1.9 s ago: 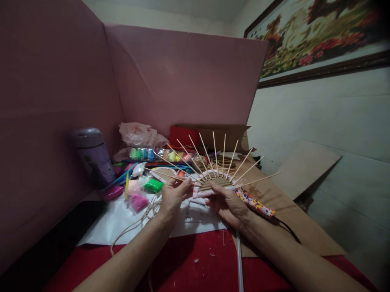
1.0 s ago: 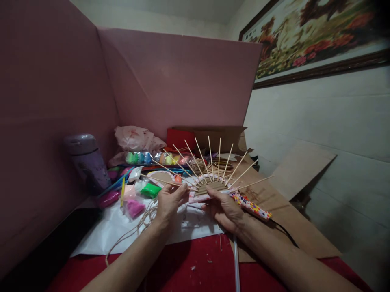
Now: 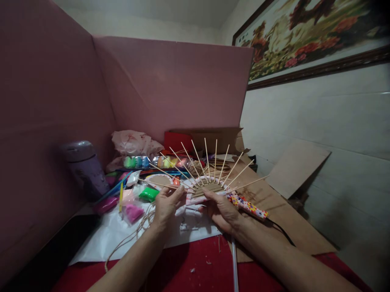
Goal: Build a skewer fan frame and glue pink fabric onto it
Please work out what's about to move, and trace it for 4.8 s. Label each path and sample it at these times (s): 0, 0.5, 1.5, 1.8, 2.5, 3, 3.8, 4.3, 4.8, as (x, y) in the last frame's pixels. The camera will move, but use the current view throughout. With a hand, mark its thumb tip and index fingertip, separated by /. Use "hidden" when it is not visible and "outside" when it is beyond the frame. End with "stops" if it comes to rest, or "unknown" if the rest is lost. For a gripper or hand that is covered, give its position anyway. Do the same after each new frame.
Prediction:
left hand: (184, 186)/(180, 189) (184, 186)/(180, 189) (183, 186)/(179, 189) (182, 185)/(179, 187) (186, 187)/(186, 184) (189, 188)/(190, 186) (182, 185)/(183, 187) (185, 186)/(186, 188) (185, 187)/(186, 189)
right hand: (204, 190)/(203, 193) (204, 190)/(202, 193) (203, 190)/(201, 192) (202, 190)/(200, 193) (206, 185)/(202, 187) (207, 184)/(203, 184) (205, 187)/(200, 191) stops

